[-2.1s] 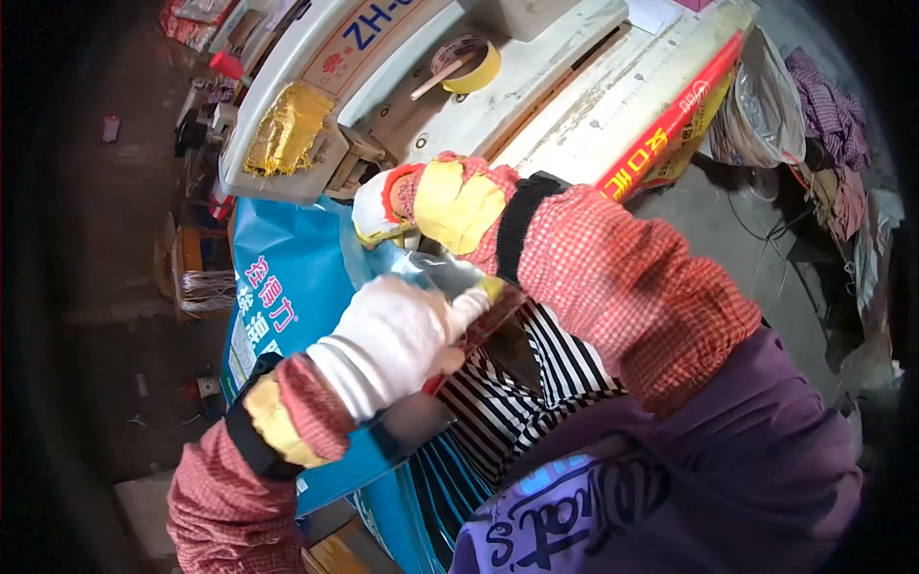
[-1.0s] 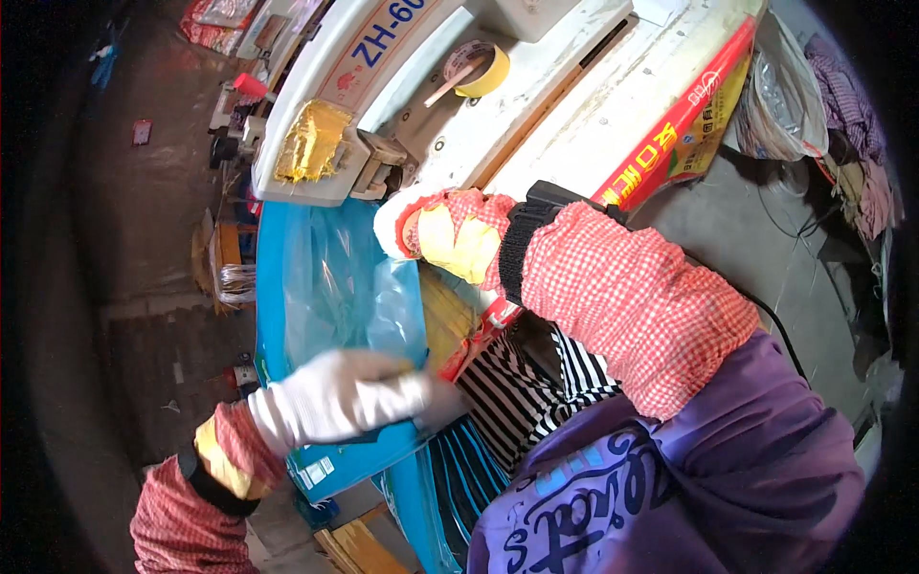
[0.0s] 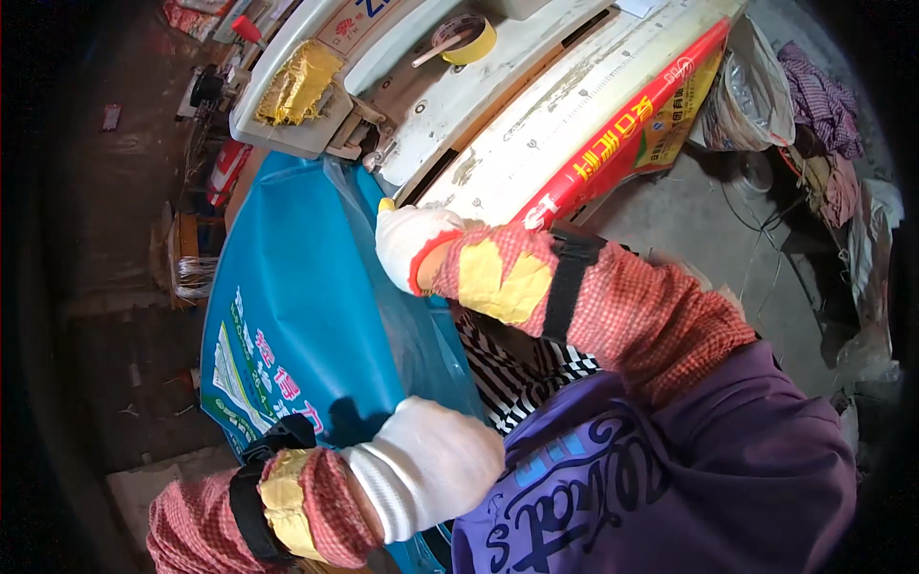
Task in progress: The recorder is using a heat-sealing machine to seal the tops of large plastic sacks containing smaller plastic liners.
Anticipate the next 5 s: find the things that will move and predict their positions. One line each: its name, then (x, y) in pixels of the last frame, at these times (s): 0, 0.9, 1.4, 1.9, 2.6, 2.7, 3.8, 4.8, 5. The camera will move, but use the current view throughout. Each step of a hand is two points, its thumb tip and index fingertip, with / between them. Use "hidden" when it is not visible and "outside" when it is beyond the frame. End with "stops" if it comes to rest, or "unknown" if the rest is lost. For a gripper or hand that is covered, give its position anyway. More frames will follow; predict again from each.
teal printed plastic sack with liner: (309, 309) (281, 254) (298, 221) (251, 245) (323, 204) (313, 235) (216, 237) (148, 322) (192, 344)
left hand: (468, 466)/(460, 459) (306, 438)/(289, 431) (294, 306)/(261, 278) (373, 360)/(349, 361) (317, 290)/(328, 243) (269, 266)/(273, 232) (315, 273)/(313, 276) (145, 410)/(132, 392) (235, 456)/(216, 443)
right hand: (416, 265)/(395, 232) (364, 237)/(373, 232) (355, 252)/(359, 245) (353, 256)/(359, 257) (347, 291)/(342, 281) (350, 274)/(347, 262) (367, 237)/(356, 205) (281, 188)/(268, 152) (321, 294)/(307, 285)

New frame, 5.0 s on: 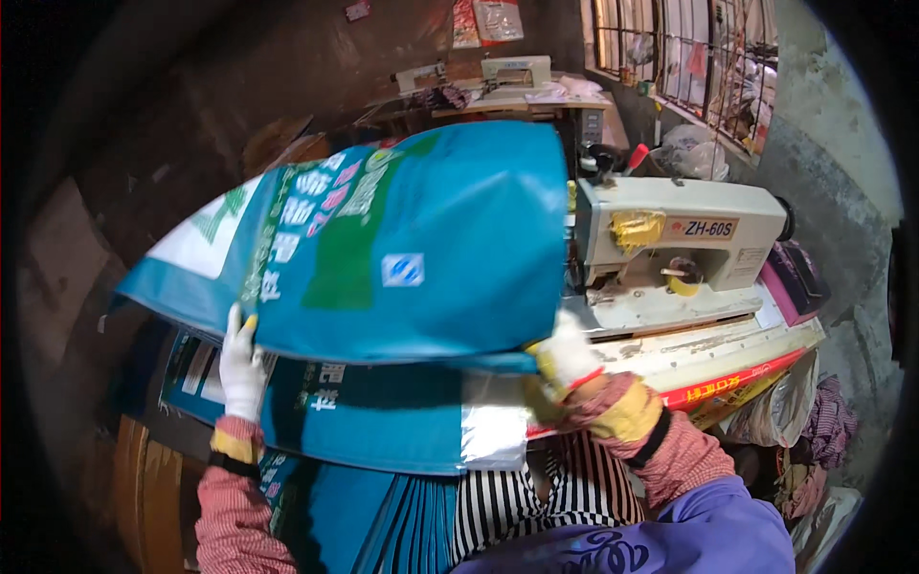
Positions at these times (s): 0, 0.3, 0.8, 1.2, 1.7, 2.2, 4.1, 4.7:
teal printed plastic sack with liner: (366, 244) (349, 349) (313, 437) (284, 443) (287, 519) (324, 508) (269, 557) (290, 531)
left hand: (244, 345)/(243, 316) (280, 463)/(314, 458) (299, 561)/(320, 554) outside (300, 559)/(322, 568) (295, 563)/(308, 562) outside outside
right hand: (520, 339)/(516, 324) (364, 513)/(351, 501) (456, 441)/(442, 419) (435, 377)/(431, 363) (470, 353)/(449, 340) (505, 393)/(482, 359) (395, 480)/(405, 477) (426, 448)/(431, 442)

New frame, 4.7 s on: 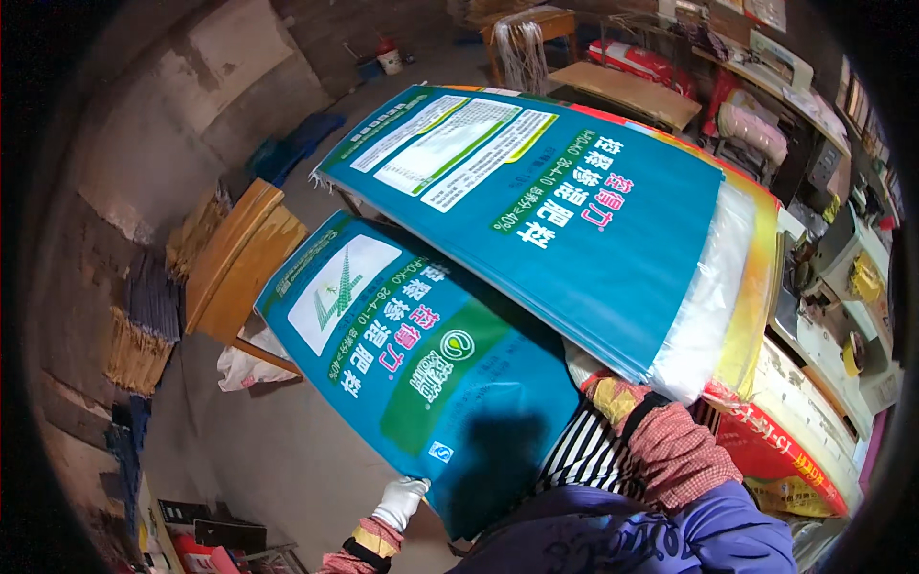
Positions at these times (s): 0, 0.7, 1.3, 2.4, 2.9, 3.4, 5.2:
teal printed plastic sack with liner: (416, 352) (349, 321) stops
teal printed plastic sack with liner: (546, 201) (583, 206) (591, 201) (562, 226) (563, 224) (537, 281) (618, 279)
left hand: (428, 482)/(429, 486) (634, 339)/(628, 330) (688, 290)/(676, 285) (606, 165)/(592, 167) (536, 473)/(538, 470) (744, 234)/(756, 217) (807, 159)/(798, 152)
right hand: (574, 340)/(580, 338) (603, 361)/(608, 357) (715, 274)/(716, 288) (608, 309)/(608, 293) (723, 185)/(686, 193) (649, 247)/(658, 217) (769, 375)/(759, 355)

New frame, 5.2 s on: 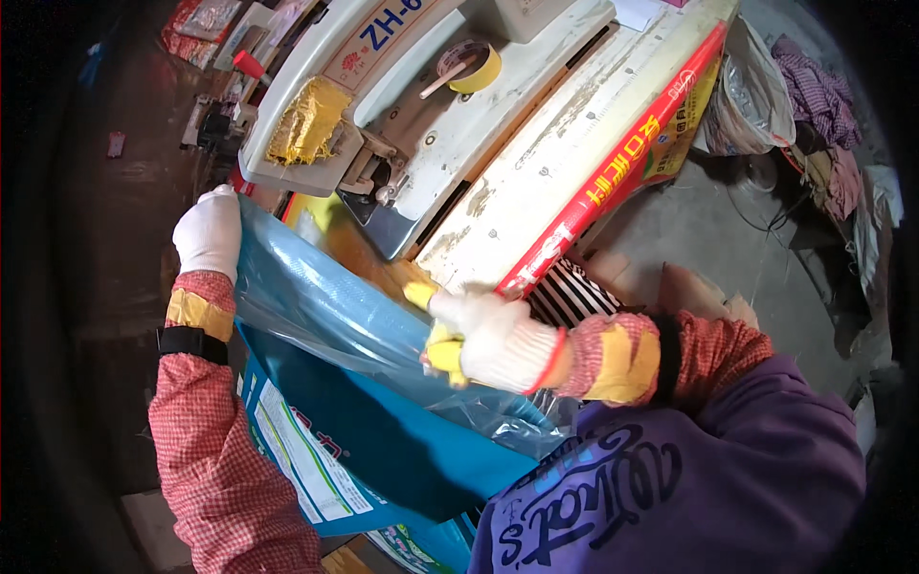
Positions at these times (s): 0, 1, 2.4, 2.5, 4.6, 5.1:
teal printed plastic sack with liner: (366, 395) (411, 349) (304, 257) (305, 252) (311, 293) (269, 245)
left hand: (224, 199)/(224, 201) (340, 214)/(341, 195) (424, 267)/(437, 228) (431, 276)/(448, 232) (295, 412)/(272, 403) (365, 389)/(330, 373)
right hand: (426, 327)/(416, 312) (541, 324)/(531, 307) (385, 227)/(382, 221) (386, 228)/(382, 221) (404, 291)/(407, 277) (425, 250)/(410, 267)

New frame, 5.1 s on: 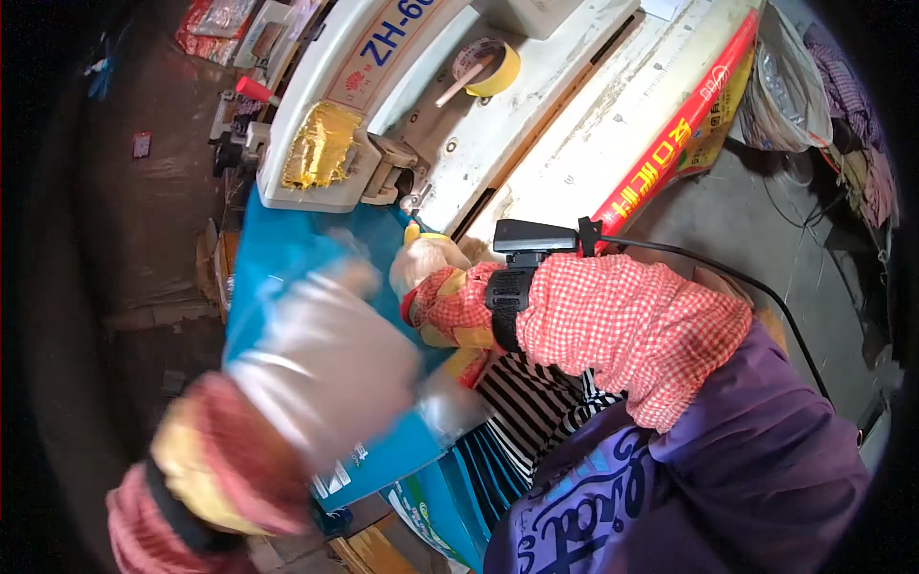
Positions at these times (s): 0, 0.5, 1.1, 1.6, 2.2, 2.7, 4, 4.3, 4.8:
teal printed plastic sack with liner: (294, 265) (305, 304) (322, 295) (334, 317) (279, 289) (254, 304) (399, 424) (396, 435) (393, 449)
left hand: (388, 404)/(355, 389) (470, 417)/(447, 415) (505, 388)/(507, 377) (478, 437)/(469, 437) (376, 233)/(376, 233) (216, 445)/(185, 431) (353, 537)/(349, 533) (420, 552)/(402, 555) (480, 544)/(481, 545)
right hand: (451, 258)/(435, 275) (431, 239)/(423, 254) (462, 293)/(436, 312) (437, 275)/(441, 268) (408, 274)/(394, 243) (327, 332)/(323, 323) (418, 505)/(411, 498) (363, 359)/(352, 344) (432, 349)/(406, 331)

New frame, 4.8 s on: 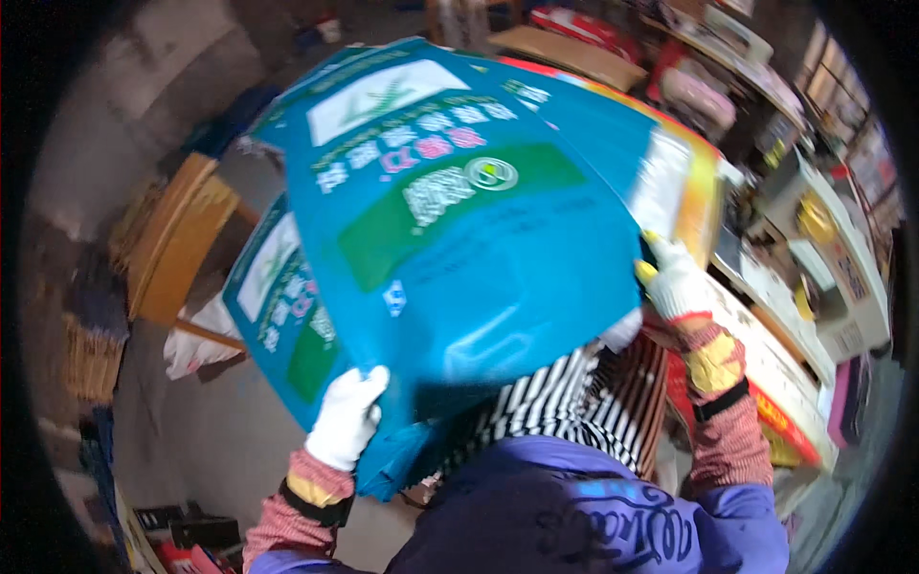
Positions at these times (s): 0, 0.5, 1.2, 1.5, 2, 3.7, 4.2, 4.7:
teal printed plastic sack with liner: (445, 215) (322, 293) (358, 313) (356, 313) (346, 324) stops
dark plywood board with MARINE lettering: hidden hidden hidden hidden hidden (358, 459) (254, 475) (314, 360)
left hand: (378, 388)/(375, 390) (299, 443)/(306, 457) (404, 470)/(394, 473) (388, 454)/(392, 448) (380, 446)/(383, 443) (414, 482)/(403, 464) (207, 491)/(213, 482) (271, 315)/(270, 309)
right hand: (641, 265)/(645, 233) (484, 226)/(482, 215) (525, 271)/(526, 249) (563, 268)/(547, 260) (474, 380)/(443, 373) (473, 386)/(462, 377) (462, 385)/(457, 377) (453, 390)/(450, 379)

